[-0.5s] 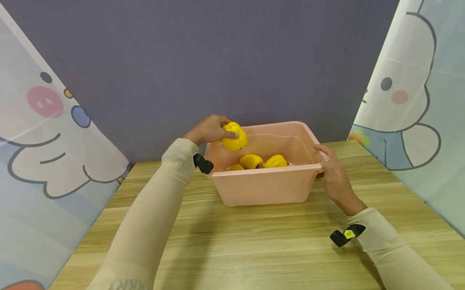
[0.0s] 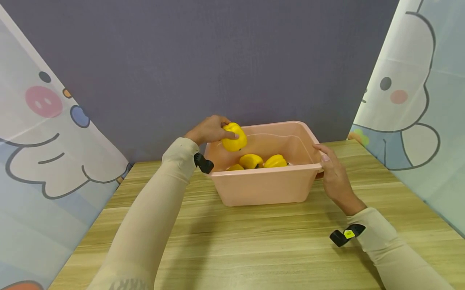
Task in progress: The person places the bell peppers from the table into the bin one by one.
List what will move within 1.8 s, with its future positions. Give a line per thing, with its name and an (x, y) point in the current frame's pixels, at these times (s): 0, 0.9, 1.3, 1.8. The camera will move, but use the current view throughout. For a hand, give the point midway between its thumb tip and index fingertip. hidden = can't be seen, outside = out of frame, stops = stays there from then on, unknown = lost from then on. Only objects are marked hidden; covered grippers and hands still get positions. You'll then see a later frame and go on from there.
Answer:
yellow bell pepper: (235, 138) (230, 154) stops

